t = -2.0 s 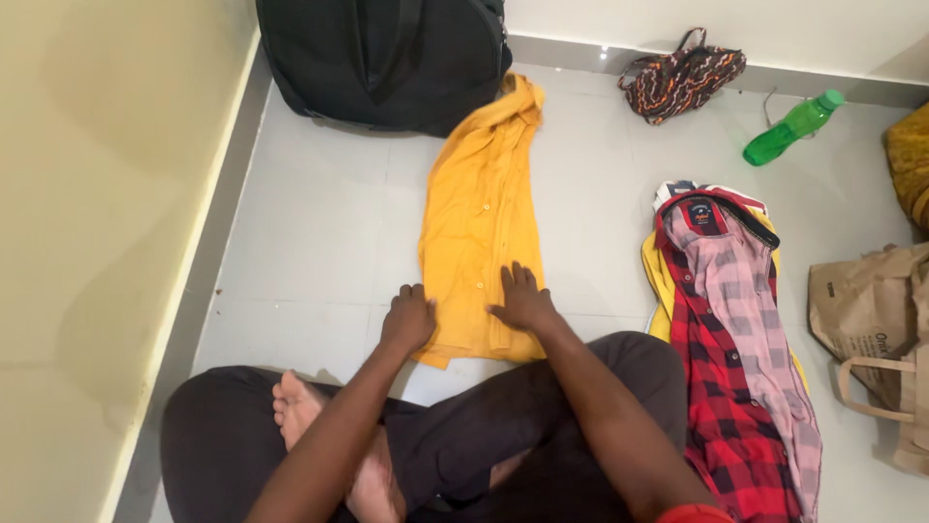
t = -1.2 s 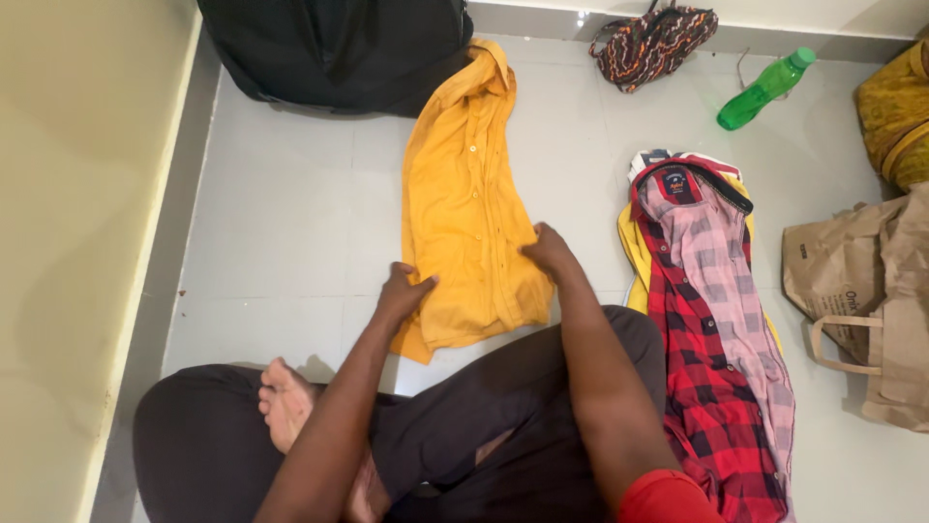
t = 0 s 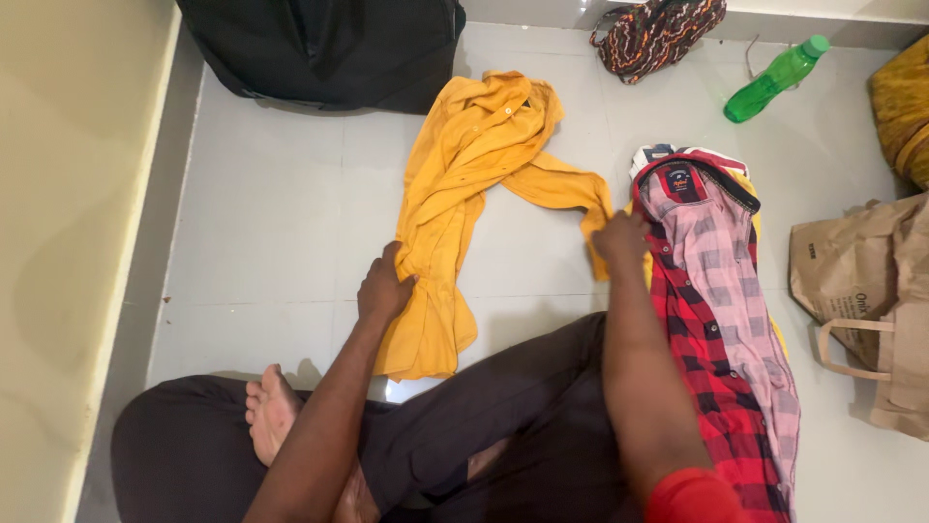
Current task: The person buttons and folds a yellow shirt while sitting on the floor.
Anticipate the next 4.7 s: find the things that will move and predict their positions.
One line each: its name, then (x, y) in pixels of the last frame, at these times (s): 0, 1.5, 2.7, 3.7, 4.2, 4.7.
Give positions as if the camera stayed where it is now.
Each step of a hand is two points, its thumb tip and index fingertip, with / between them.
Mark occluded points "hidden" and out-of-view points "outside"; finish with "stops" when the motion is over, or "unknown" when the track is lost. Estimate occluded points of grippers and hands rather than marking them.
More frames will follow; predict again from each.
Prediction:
yellow button-up shirt: (453, 203) (454, 209) (441, 211) (442, 224) (433, 222) (446, 222)
left hand: (415, 278)/(393, 242) (379, 258)/(362, 233) (395, 249)/(389, 267) (417, 259)/(404, 230) (483, 232)/(469, 217) (438, 215)/(422, 207)
right hand: (597, 226)/(617, 213) (527, 218)/(546, 211) (504, 236)/(505, 236) (520, 219)/(531, 217) (508, 211)/(515, 208) (543, 202)/(561, 194)

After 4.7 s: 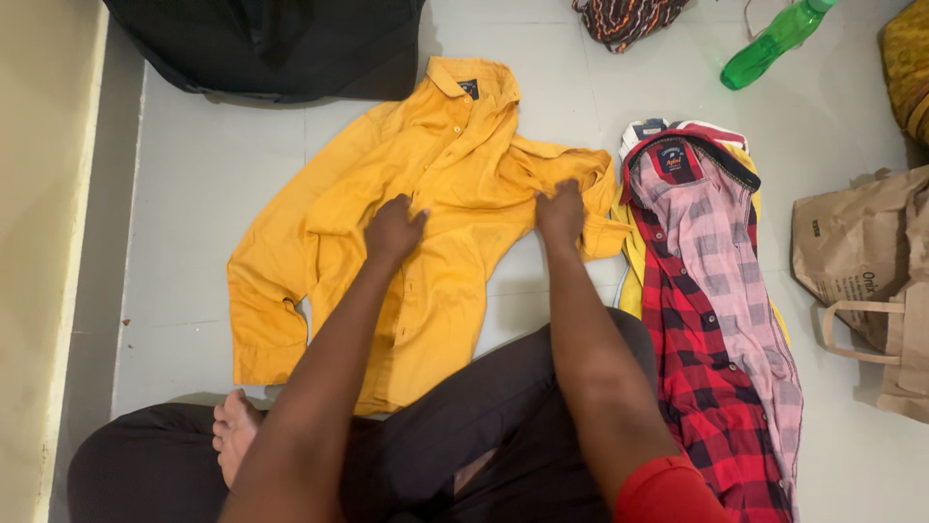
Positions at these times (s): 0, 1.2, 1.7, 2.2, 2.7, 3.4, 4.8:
yellow button-up shirt: (433, 218) (416, 197) (425, 217) (424, 223) (427, 226) (426, 228) (431, 233)
left hand: (424, 211)/(406, 202) (434, 260)/(416, 220) (423, 275)/(404, 233) (353, 258)/(345, 252) (355, 268)/(352, 278) (325, 283)/(294, 289) (390, 272)/(339, 224)
right hand: (539, 193)/(558, 184) (495, 210)/(492, 200) (517, 245)/(525, 236) (507, 236)/(508, 225) (498, 312)/(468, 235) (502, 310)/(471, 233) (486, 279)/(508, 203)

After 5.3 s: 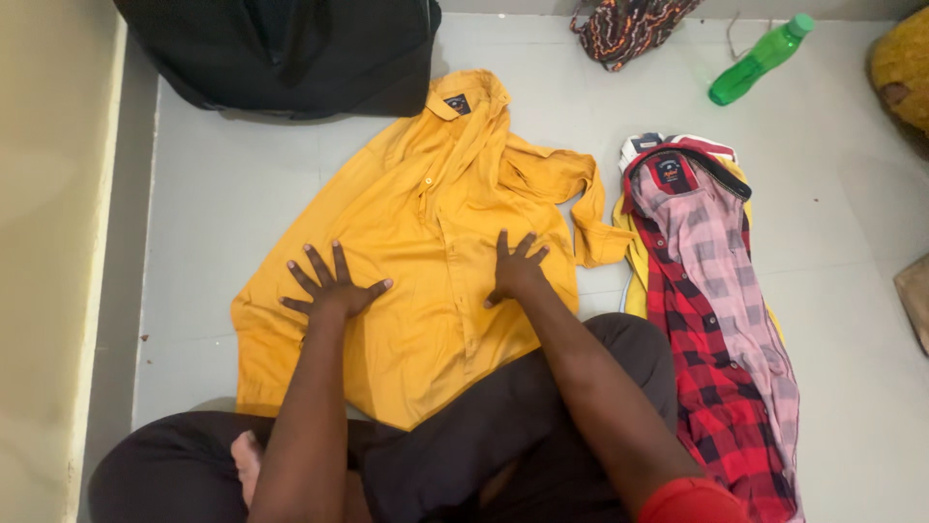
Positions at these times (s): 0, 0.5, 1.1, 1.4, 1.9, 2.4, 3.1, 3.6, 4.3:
yellow button-up shirt: (436, 244) (434, 255) (440, 254) (457, 242) (458, 237) (465, 238) (464, 217) (439, 238) (453, 233)
left hand: (394, 284)/(334, 243) (390, 295)/(334, 251) (376, 244)/(357, 232) (424, 211)/(404, 171) (431, 166)/(418, 143) (475, 115)/(473, 117) (421, 251)/(398, 217) (329, 283)/(305, 271) (348, 299)/(347, 292)
right hand: (487, 307)/(508, 228) (492, 315)/(495, 226) (504, 247)/(521, 229) (498, 253)/(524, 195) (498, 218)/(513, 199) (500, 242)/(512, 197) (495, 242)/(513, 248) (572, 288)/(588, 294) (567, 304)/(565, 293)

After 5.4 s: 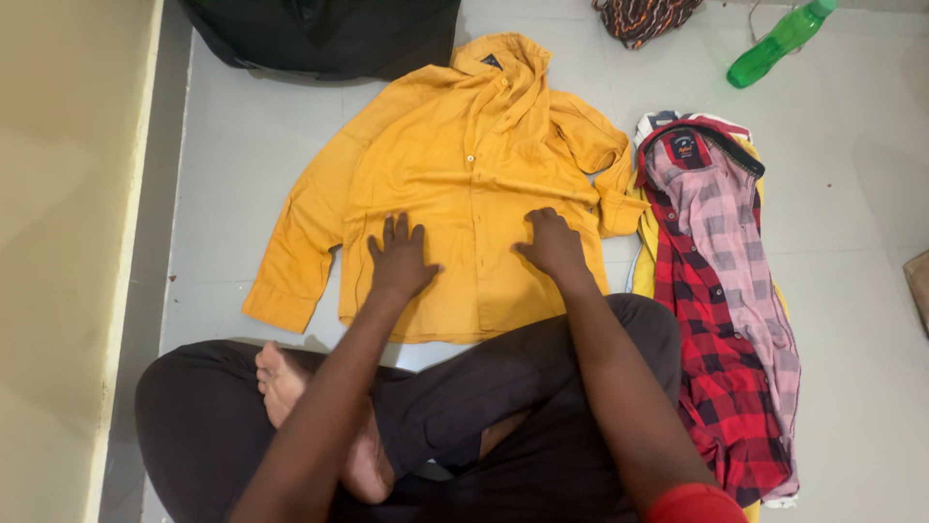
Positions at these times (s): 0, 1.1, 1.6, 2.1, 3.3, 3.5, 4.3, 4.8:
left hand: (443, 268)/(421, 226) (471, 258)/(469, 261) (486, 272)/(484, 268) (476, 271)/(478, 273) stops
right hand: (513, 253)/(527, 220) (487, 266)/(491, 255) (500, 266)/(504, 259) (505, 271)/(495, 267) (491, 268)/(493, 261) stops

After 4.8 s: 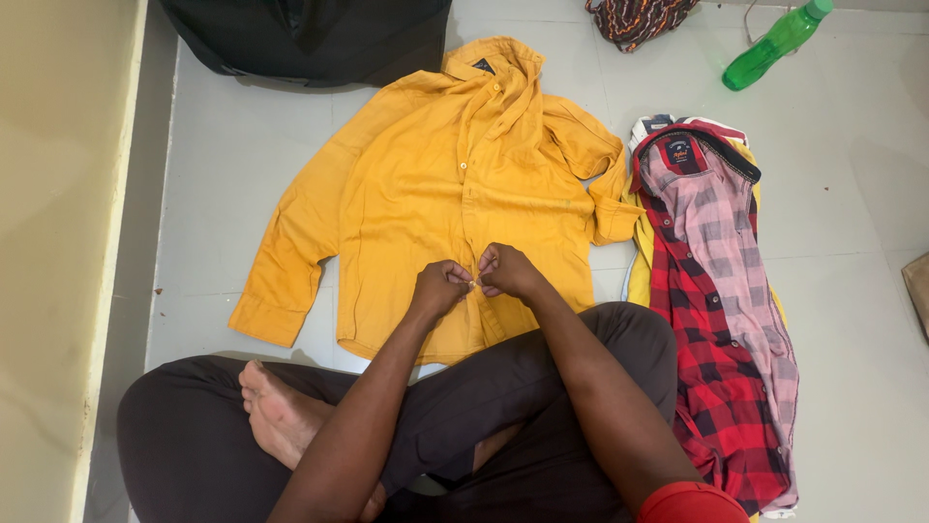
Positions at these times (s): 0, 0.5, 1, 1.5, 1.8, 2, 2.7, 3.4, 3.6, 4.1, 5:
left hand: (470, 286)/(467, 281) (468, 286)/(465, 282) (468, 278)/(466, 282) (469, 278)/(464, 281) (469, 278)/(463, 280) (466, 280)/(462, 279) (466, 284)/(464, 278) (470, 319)/(456, 295) (457, 317)/(448, 301) (468, 297)/(427, 237) (469, 286)/(437, 239)
right hand: (481, 278)/(484, 269) (480, 279)/(479, 269) (477, 280)/(480, 271) (477, 282)/(480, 273) (477, 283)/(480, 276) (477, 284)/(479, 277) (478, 284)/(478, 283) (491, 323)/(489, 311) (467, 338)/(469, 329) (486, 283)/(498, 233) (474, 266)/(487, 256)

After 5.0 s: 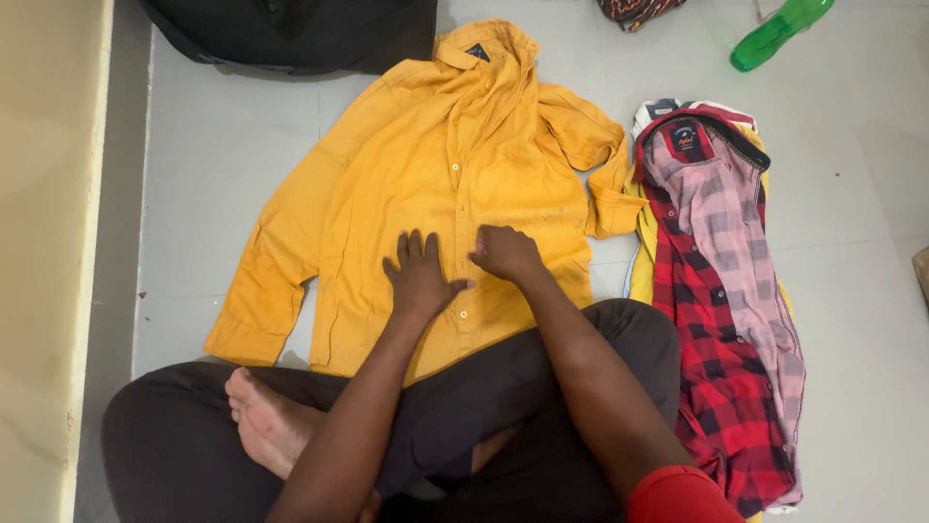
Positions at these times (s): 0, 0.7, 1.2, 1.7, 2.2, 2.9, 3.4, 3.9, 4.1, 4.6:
left hand: (466, 284)/(432, 236) (451, 261)/(451, 262) (460, 270)/(455, 263) stops
right hand: (471, 263)/(484, 253) (464, 262)/(470, 261) (476, 265)/(474, 254) (476, 262)/(472, 263) (464, 257)/(467, 262) (463, 255)/(465, 260) (468, 262)/(469, 250) (467, 260)/(473, 246) stops

